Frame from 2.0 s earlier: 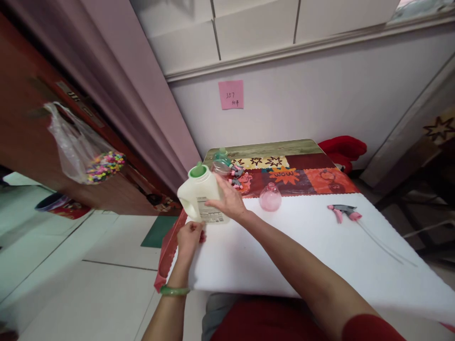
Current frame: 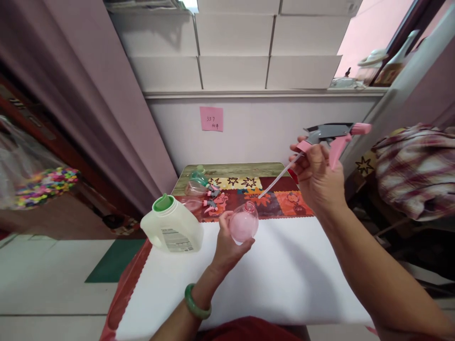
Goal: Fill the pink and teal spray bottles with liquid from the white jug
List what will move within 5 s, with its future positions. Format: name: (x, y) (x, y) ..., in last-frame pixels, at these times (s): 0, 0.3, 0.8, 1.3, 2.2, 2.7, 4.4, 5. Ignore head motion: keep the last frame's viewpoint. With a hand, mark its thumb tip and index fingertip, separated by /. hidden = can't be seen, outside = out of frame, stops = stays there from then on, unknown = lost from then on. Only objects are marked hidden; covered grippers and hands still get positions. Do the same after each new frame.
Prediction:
pink translucent bottle: (243, 224) (244, 225) (244, 234) (240, 242) (236, 243) (237, 244) (230, 235) (243, 234)
pink and grey spray head with tube: (328, 137) (294, 159) (270, 184) (268, 192) (266, 189) hidden (274, 203) (271, 203)
left hand: (254, 238)/(233, 215) (255, 241)/(235, 214) (226, 235)/(249, 228) (240, 243)/(258, 255) (229, 235)/(256, 256) (228, 234)/(255, 254) (243, 244)/(210, 228) (229, 229)/(236, 213)
right hand: (310, 144)/(302, 143) (277, 166)/(275, 163) (261, 189)/(250, 187) (262, 199)/(250, 195) (261, 194)/(248, 194) unknown

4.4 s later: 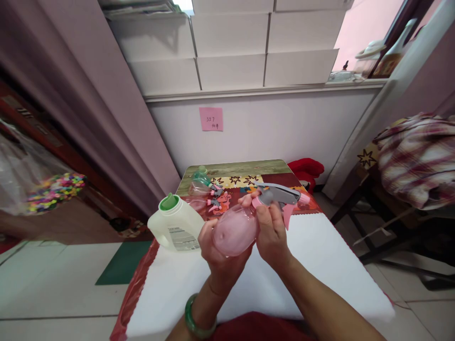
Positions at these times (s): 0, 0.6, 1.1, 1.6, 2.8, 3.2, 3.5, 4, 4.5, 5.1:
pink translucent bottle: (235, 230) (247, 228) (245, 230) (237, 228) (247, 243) (241, 237) (242, 238) (244, 237) (270, 224) (293, 176)
pink and grey spray head with tube: (277, 196) (274, 196) (269, 193) (271, 192) (250, 206) (247, 207) (246, 205) (248, 207) (282, 198) (296, 159)
left hand: (248, 239)/(216, 224) (234, 224)/(240, 209) (230, 224)/(249, 225) (256, 245)/(219, 221) (236, 227)/(265, 251) (231, 222)/(253, 226) (232, 222)/(252, 230) (234, 226)/(249, 224) (253, 232)/(248, 225) (255, 240)/(249, 222)
right hand: (256, 207)/(248, 202) (256, 207)/(250, 202) (255, 206)/(245, 202) (254, 201)/(244, 197) (250, 222)/(238, 220) (243, 223)/(236, 217) (241, 217)/(246, 225) (237, 234)/(248, 221) (265, 224)/(276, 213) (287, 175)/(296, 168)

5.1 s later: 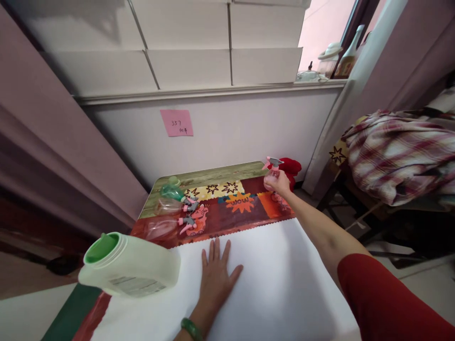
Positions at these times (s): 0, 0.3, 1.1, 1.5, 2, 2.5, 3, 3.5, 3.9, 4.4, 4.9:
pink translucent bottle: (162, 229) (162, 229) (162, 229) (162, 229) (167, 231) (189, 228) (200, 292) (213, 320) (211, 320) outside outside
pink and grey spray head with tube: (188, 224) (188, 224) (188, 224) (188, 224) (191, 222) (219, 218) (230, 248) (253, 270) (261, 273) (269, 295) (274, 308)
left hand: (237, 265)/(229, 243) (236, 265)/(229, 242) (243, 269)/(230, 243) (236, 286)/(225, 259) (237, 293)/(230, 262) (224, 285)/(214, 259) (183, 288)/(202, 273) (196, 309)/(211, 281) (220, 316)/(220, 314) outside/(232, 318) (210, 319)/outside
right hand: (267, 181)/(275, 173) (266, 185)/(278, 174) (288, 228)/(294, 213) (230, 230)/(230, 229) (175, 231)/(177, 223) (210, 226)/(215, 223) (230, 263)/(223, 242) (224, 268)/(222, 266) (238, 254)/(235, 273) (237, 290)/(243, 308) (253, 324)/(256, 327)

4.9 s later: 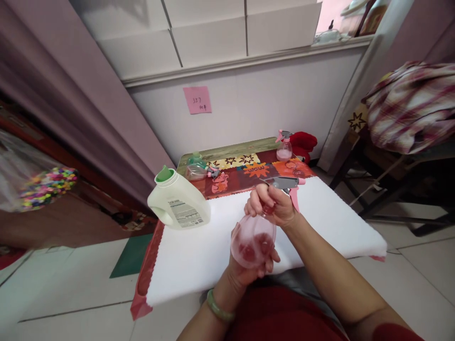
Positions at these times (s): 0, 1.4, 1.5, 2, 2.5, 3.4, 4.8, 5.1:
white jug with green spout: (179, 202) (179, 202) (179, 202) (179, 202) (179, 202) (191, 201) (190, 210) (181, 215)
pink translucent bottle: (253, 241) (238, 192) (241, 190) (245, 192) stops
pink and grey spray head with tube: (286, 186) (306, 186) stops
left hand: (238, 222)/(269, 242) (247, 200)/(231, 185) (249, 198)/(233, 182) (253, 205)/(232, 189) (183, 235)/(171, 234) (160, 233)/(172, 230) (156, 222)/(166, 210) (164, 223)/(159, 216)
right hand: (272, 186)/(273, 205) (308, 188)/(316, 180) (307, 188)/(314, 180) (286, 196)/(289, 189) (198, 212)/(207, 183) (195, 204)/(204, 182) (220, 197)/(217, 203) (217, 201)/(220, 198)

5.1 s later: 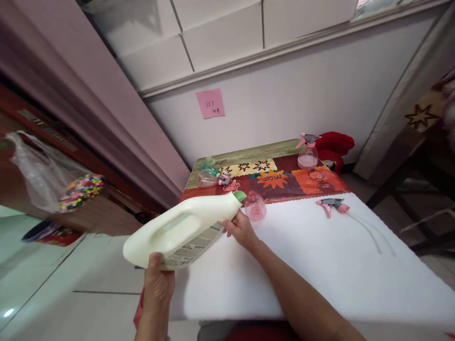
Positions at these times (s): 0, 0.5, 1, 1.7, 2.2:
left hand: (158, 247)/(159, 235) (161, 244)/(159, 234) (162, 239)/(158, 229) (163, 236)/(159, 226) (164, 235)/(158, 223)
right hand: (220, 222)/(225, 216) (222, 221)/(228, 215) (224, 218)/(229, 213) (226, 215)/(229, 213) (226, 215)/(229, 212)

